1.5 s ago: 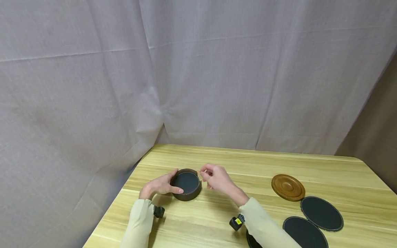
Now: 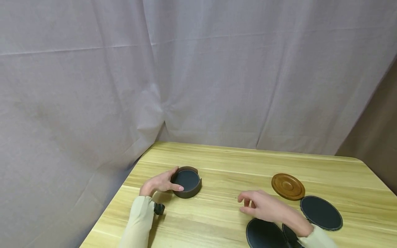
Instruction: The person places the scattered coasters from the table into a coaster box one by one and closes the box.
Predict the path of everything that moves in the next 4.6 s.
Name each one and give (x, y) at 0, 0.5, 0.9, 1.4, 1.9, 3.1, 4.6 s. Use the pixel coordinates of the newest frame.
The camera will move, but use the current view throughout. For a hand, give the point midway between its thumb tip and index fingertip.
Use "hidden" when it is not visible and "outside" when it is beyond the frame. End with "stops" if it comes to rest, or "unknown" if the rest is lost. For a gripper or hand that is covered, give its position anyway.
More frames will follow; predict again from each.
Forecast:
black round coaster: (266, 235) (266, 235) (266, 235) (265, 237) (266, 237) (265, 234) (223, 194)
right hand: (244, 205) (254, 212) (257, 222) (259, 225) (263, 226) (264, 220) (232, 179)

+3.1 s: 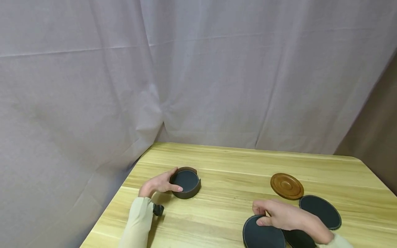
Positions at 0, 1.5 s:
black round coaster: (264, 234) (222, 194)
right hand: (263, 220) (231, 179)

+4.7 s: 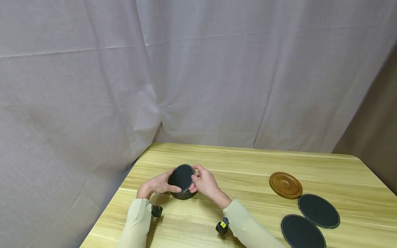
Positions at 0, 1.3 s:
right hand: (198, 171) (211, 176)

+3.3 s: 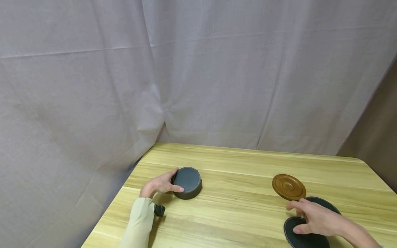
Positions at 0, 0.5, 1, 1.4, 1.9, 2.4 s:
black round coaster: (306, 235) (306, 234) (306, 234) (308, 233) (297, 222) (271, 202)
right hand: (296, 218) (301, 223) (305, 223) (308, 219) (297, 204) (276, 184)

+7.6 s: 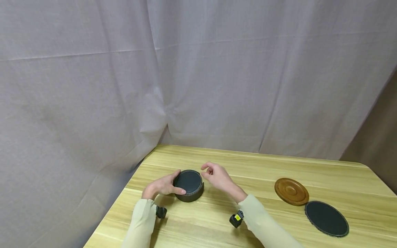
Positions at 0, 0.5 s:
right hand: (208, 171) (229, 175)

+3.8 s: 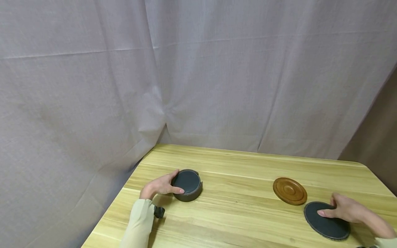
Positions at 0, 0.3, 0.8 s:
right hand: (329, 207) (332, 205) (329, 196)

